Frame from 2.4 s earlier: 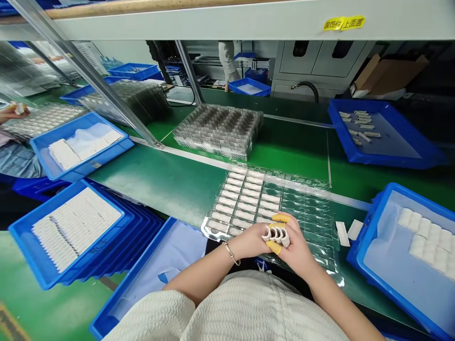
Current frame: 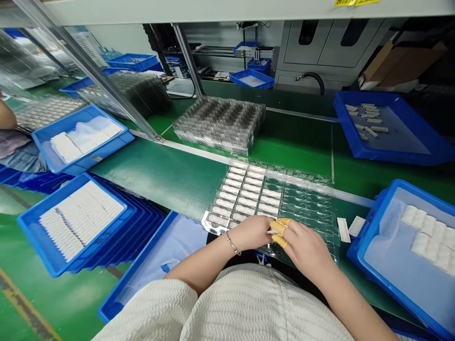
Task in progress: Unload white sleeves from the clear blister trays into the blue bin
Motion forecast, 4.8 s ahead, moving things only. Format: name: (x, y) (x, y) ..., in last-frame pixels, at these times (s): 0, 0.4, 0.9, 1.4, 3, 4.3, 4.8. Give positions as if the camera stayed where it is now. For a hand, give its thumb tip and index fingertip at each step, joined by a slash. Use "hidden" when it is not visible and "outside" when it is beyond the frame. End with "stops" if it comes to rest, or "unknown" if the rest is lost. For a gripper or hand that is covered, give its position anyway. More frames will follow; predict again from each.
bunch of white plastic sleeves: (277, 230) (292, 208) (277, 217) (277, 219) (257, 209) (238, 205) (239, 209)
white plastic sleeve: hidden hidden hidden hidden (280, 215) (270, 184) (267, 189)
left hand: (275, 237)/(274, 235) (296, 234)/(291, 203) (290, 226)/(291, 208) (286, 228)/(288, 213) (280, 217)/(277, 217) (253, 207)/(254, 199) (252, 213)/(255, 211)
right hand: (281, 237)/(277, 235) (305, 209)/(301, 208) (288, 220)/(285, 213) (289, 222)/(287, 213) (290, 230)/(290, 231) (282, 189)/(280, 187) (271, 193)/(269, 195)

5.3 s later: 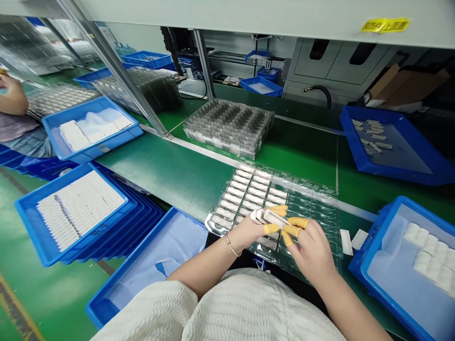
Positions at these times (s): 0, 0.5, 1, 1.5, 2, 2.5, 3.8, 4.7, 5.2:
bunch of white plastic sleeves: (259, 217) (260, 213) (259, 213) (242, 210) (254, 212) (262, 219) (256, 214) (238, 212) (245, 214)
white plastic sleeve: (276, 219) (284, 222) (278, 213) (277, 184) stops
white plastic sleeve: hidden hidden hidden hidden hidden (277, 218) (279, 223) (279, 179) (279, 182)
left hand: (281, 230)/(284, 210) (283, 223)/(281, 221) (280, 219)/(278, 214) (259, 212)/(259, 204) (271, 218)/(276, 207) (286, 230)/(288, 212) (278, 221)/(275, 221) (255, 211)/(256, 204) (262, 216)/(263, 207)
right hand: (287, 234)/(284, 233) (293, 227)/(290, 231) (279, 222)/(278, 215) (284, 187)/(281, 188) (266, 226)/(264, 222) (285, 232)/(282, 230) (290, 218)/(288, 215) (284, 184)/(286, 180) (282, 184)/(285, 181)

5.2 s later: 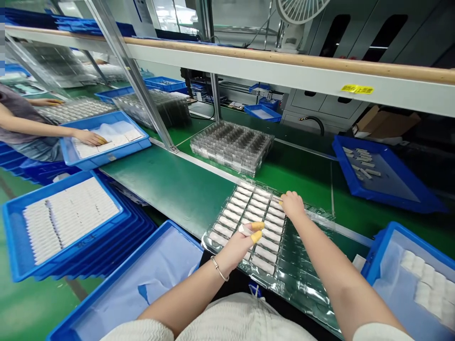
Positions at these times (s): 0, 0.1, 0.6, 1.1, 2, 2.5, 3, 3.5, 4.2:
bunch of white plastic sleeves: (245, 230) (245, 227) (248, 221) (248, 221) (247, 227) (259, 235) (280, 238) (280, 240) (294, 204)
white plastic sleeve: (278, 200) (278, 198) (262, 218) (276, 206) (276, 197) (280, 196) stops
left hand: (263, 232)/(263, 224) (263, 231)/(263, 224) (257, 213)/(259, 221) (262, 221)/(261, 218) (263, 227)/(263, 224) (267, 235)/(275, 219) (284, 236)/(280, 236) (281, 232)/(279, 235) (265, 247)/(268, 228)
right hand: (280, 202)/(284, 200) (280, 200)/(283, 198) (272, 225)/(267, 224) (281, 211)/(279, 208) (277, 200)/(279, 197) (269, 252)/(266, 248) (290, 245)/(286, 251) (291, 241)/(286, 240) (300, 209)/(302, 204)

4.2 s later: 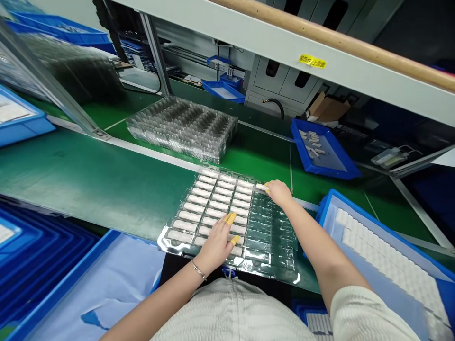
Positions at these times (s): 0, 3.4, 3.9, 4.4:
bunch of white plastic sleeves: (434, 320) (421, 317) (424, 319) (427, 309)
right hand: (266, 192)/(268, 187) (428, 324)/(434, 331) (421, 321)/(428, 329) (417, 304)/(422, 311)

